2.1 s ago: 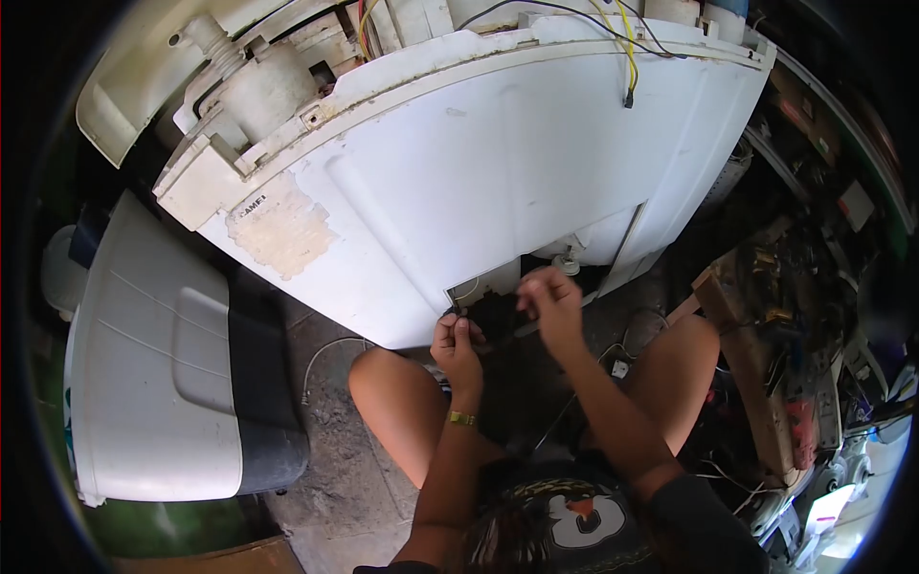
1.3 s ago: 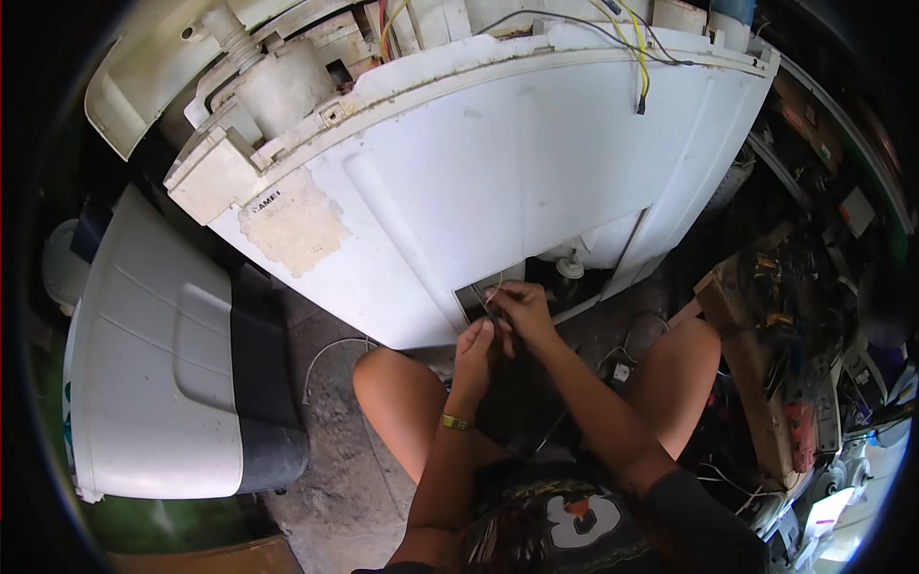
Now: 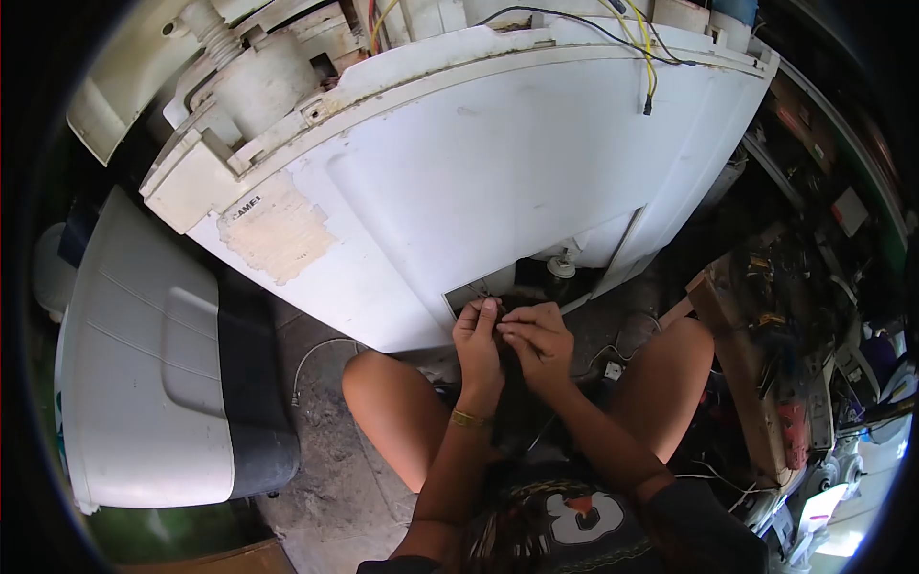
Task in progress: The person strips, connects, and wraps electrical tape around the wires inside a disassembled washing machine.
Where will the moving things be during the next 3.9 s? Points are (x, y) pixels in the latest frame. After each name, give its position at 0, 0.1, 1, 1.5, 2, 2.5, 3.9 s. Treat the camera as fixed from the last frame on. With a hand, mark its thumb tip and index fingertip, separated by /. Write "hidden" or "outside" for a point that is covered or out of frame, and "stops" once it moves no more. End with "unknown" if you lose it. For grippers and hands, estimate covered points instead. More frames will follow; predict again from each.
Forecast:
short pale yellow wire: (625, 29) (625, 29) (625, 29) (608, 24) (585, 19) (575, 123) (618, 146)
tan wire: (379, 26) (379, 26) (379, 26) (363, 44) (346, 65) (329, 89) (371, 110)
thin dark wire bundle: (495, 306) (492, 307) (475, 313) stops
left hand: (487, 300)/(495, 304) (480, 299)/(488, 306) (445, 350)/(448, 327) outside (430, 18)/outside (483, 174)/(483, 149) (492, 199)/(500, 198)
right hand: (507, 333)/(506, 322) (499, 361)/(496, 350) (642, 208)/(645, 203) outside (794, 93)/(778, 86) (687, 156)/(695, 114) (558, 222)/(564, 189)

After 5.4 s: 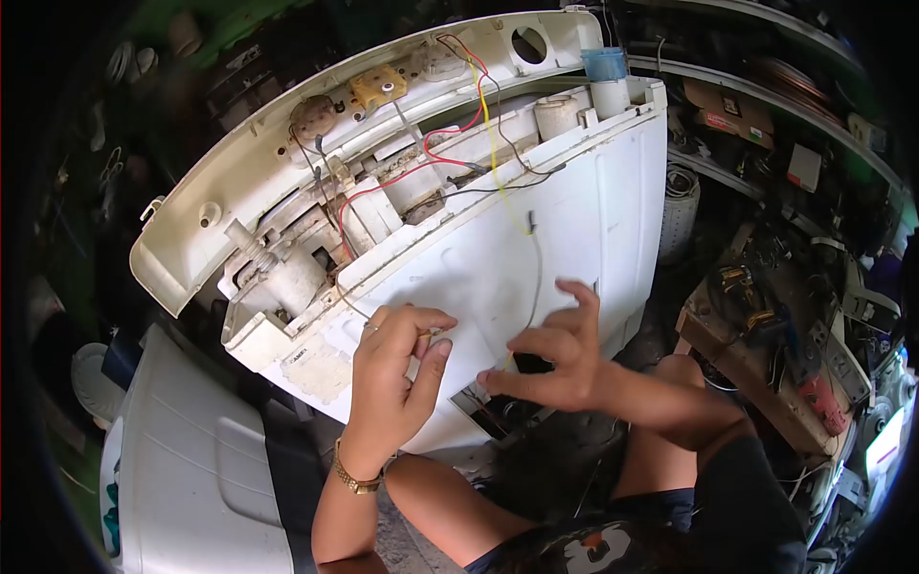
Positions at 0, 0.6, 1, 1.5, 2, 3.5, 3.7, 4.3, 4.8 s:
long bright yellow wire: (491, 143) (485, 163) (480, 168) (477, 171) (542, 114) (433, 105) (435, 127) (405, 160) (455, 176)
short pale yellow wire: (538, 287) (491, 344) (487, 356) (464, 356) (420, 401) hidden hidden hidden hidden
tan wire: (352, 304) (369, 304) (370, 304) (367, 304) (338, 326) hidden hidden (341, 221) (369, 289)
left hand: (443, 344)/(446, 328) (492, 299)/(478, 290) (474, 304)/(464, 316) (458, 343)/(446, 350) (432, 393)/(407, 393) (434, 115)/(419, 129) (444, 133)/(428, 147) (400, 239)/(393, 245) (456, 285)/(457, 260)
right hand: (496, 374)/(488, 372) (493, 423)/(488, 421) (506, 222)/(474, 225) (474, 209)/(467, 214) (525, 121)/(516, 119) (475, 342)/(455, 327) (514, 97)/(491, 33) (429, 67)/(399, 36) (449, 264)/(446, 231)

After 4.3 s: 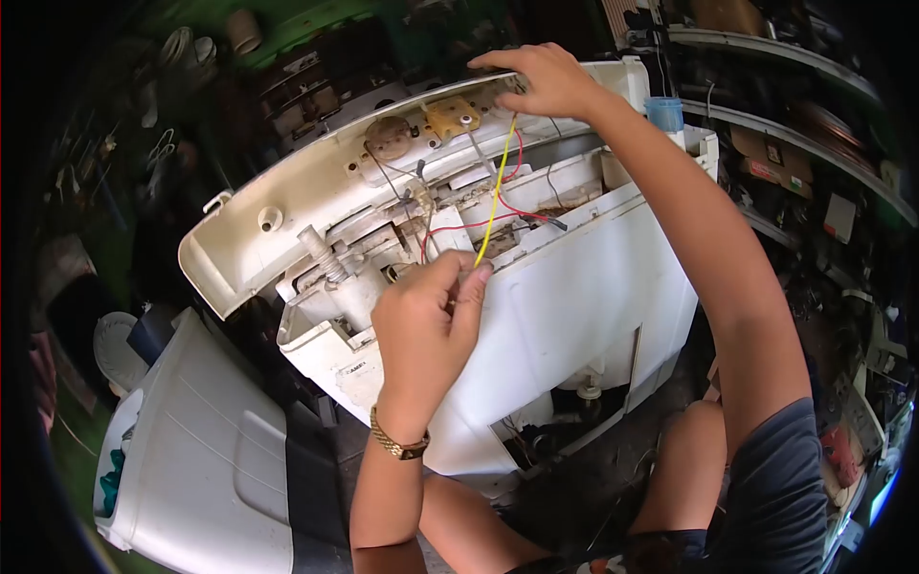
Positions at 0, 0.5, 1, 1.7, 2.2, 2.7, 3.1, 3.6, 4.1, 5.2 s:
long bright yellow wire: (495, 198) (536, 218) (571, 216) (586, 230) (567, 209) (565, 213) (572, 216) (573, 218) (574, 222) (590, 226)
tan wire: (425, 247) (441, 314) (449, 318) (451, 334) (437, 319) (451, 288) (453, 283) (455, 282) (449, 286) (483, 281)
left hand: (482, 273)/(473, 277) (525, 321)/(531, 298) (507, 347)/(535, 323) (521, 353)/(518, 353) (522, 324)/(521, 320) (553, 309)/(548, 295) (557, 308)/(556, 297) (566, 308)/(562, 302) (553, 309)/(557, 305) (560, 313)/(566, 310)
right hand: (508, 104)/(481, 69) (523, 301)/(520, 268) (565, 287)/(527, 283) (605, 330)/(605, 339) (577, 299)/(573, 285) (569, 307)/(627, 244) (571, 312)/(627, 246) (576, 300)/(586, 295) (574, 321)/(569, 313) (579, 304)/(572, 329)

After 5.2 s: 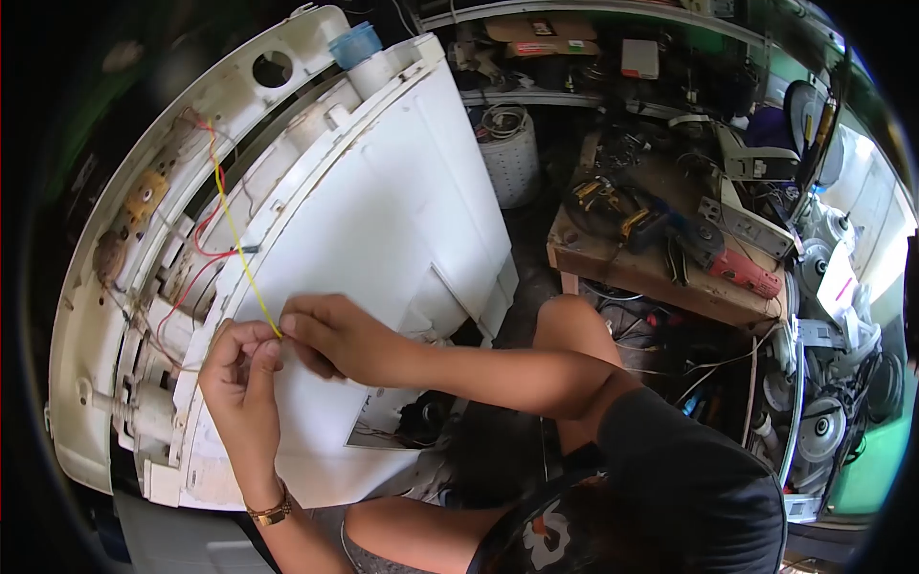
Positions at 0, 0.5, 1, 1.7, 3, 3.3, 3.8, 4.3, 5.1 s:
long bright yellow wire: (237, 244) (219, 237) (208, 231) (203, 234) (213, 237) (204, 237) (214, 229) (208, 248) (235, 218)
tan wire: (184, 366) (177, 376) (169, 381) (172, 378) (174, 382) (166, 387) (171, 380) (179, 374) (175, 381)
blue-handled scissors: hidden hidden hidden (484, 228) (361, 335) (320, 345) (281, 346) (408, 225) hidden
left hand: (273, 341)/(275, 335) (251, 352)/(254, 334) (235, 334)/(247, 320) (222, 327)/(235, 320) (228, 339)/(239, 339) (204, 349)/(223, 350) (218, 346)/(231, 350) (237, 369)/(236, 344) (239, 343)/(241, 330)
right hand: (281, 322)/(296, 347) (646, 168)/(650, 169) (662, 182)/(664, 182) (499, 250)/(467, 217) (380, 422)/(358, 332) (342, 405)/(315, 328) (302, 402)/(271, 325) (392, 278)/(401, 208) (369, 242)/(354, 219)

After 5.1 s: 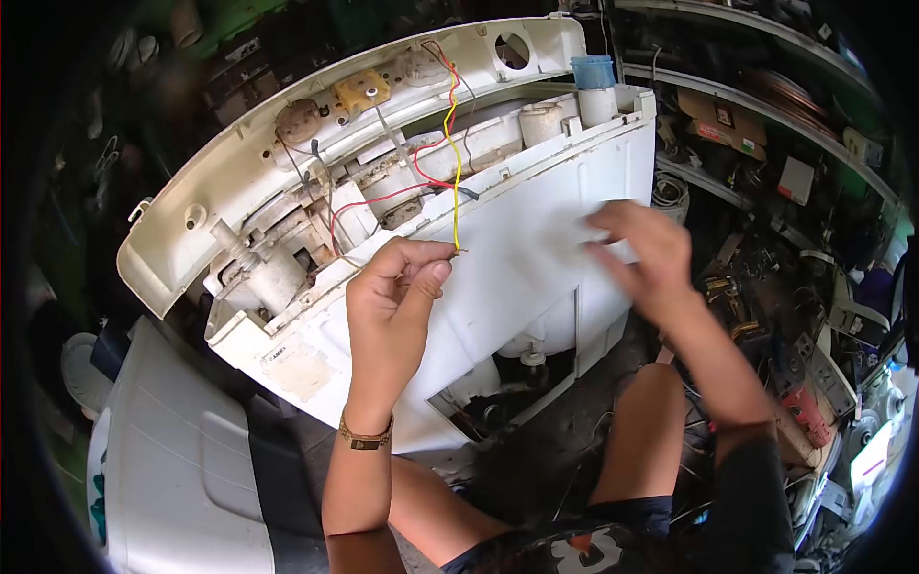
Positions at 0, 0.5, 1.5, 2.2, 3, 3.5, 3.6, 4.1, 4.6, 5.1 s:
long bright yellow wire: (458, 161) (461, 148) (450, 120) (441, 167) stops
tan wire: (349, 261) (336, 251) hidden (388, 237) stops
left hand: (444, 265)/(450, 256) (447, 242)/(451, 212) (422, 212)/(421, 209) (435, 340)/(400, 310) (531, 412)/(529, 395) (529, 424)/(526, 418) (528, 424)/(525, 418) (527, 428)/(525, 423) (529, 431)/(533, 419) (534, 425)/(529, 420)
right hand: (588, 246)/(593, 224) (458, 240)/(471, 232) (438, 204)/(426, 196) (692, 314)/(689, 292) (547, 415)/(550, 384) (540, 420)/(533, 404) (540, 420)/(533, 408) (540, 428)/(538, 418) (543, 427)/(543, 420) (543, 417)/(542, 409)

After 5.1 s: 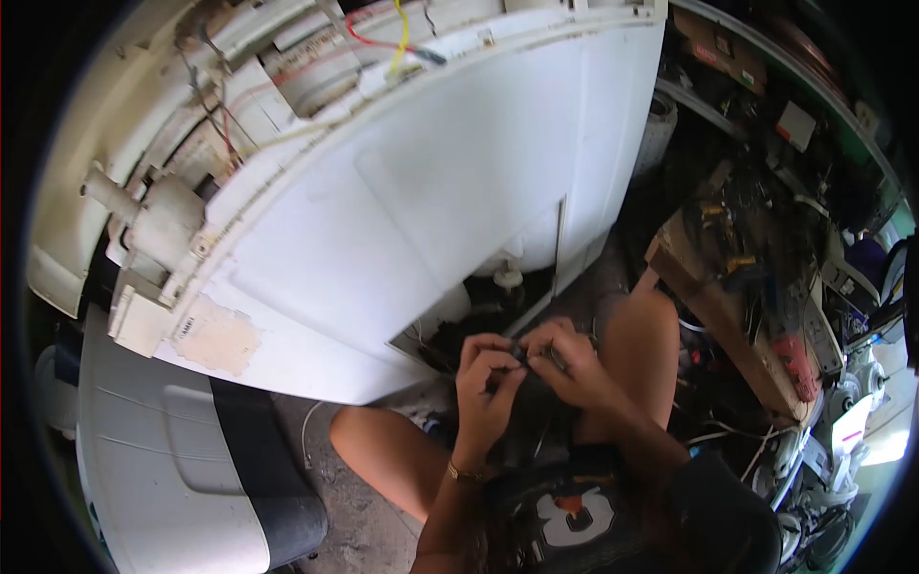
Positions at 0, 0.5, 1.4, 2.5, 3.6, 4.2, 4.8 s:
long bright yellow wire: (404, 29) (404, 29) outside outside outside outside outside
roll of black electrical tape: (534, 353) (529, 299) (403, 32) outside (377, 29) outside (408, 78)
left hand: (521, 369)/(514, 364) (509, 317)/(502, 312) (345, 38)/(352, 14) (341, 34)/(337, 10) (305, 26)/(329, 9) (349, 32)/(377, 18) (302, 36)/(302, 23)
right hand: (531, 360)/(531, 351) (529, 306)/(522, 281) (400, 45)/(399, 31) (384, 23)/outside (372, 111)/outside (407, 9)/outside (480, 152)/(399, 9)

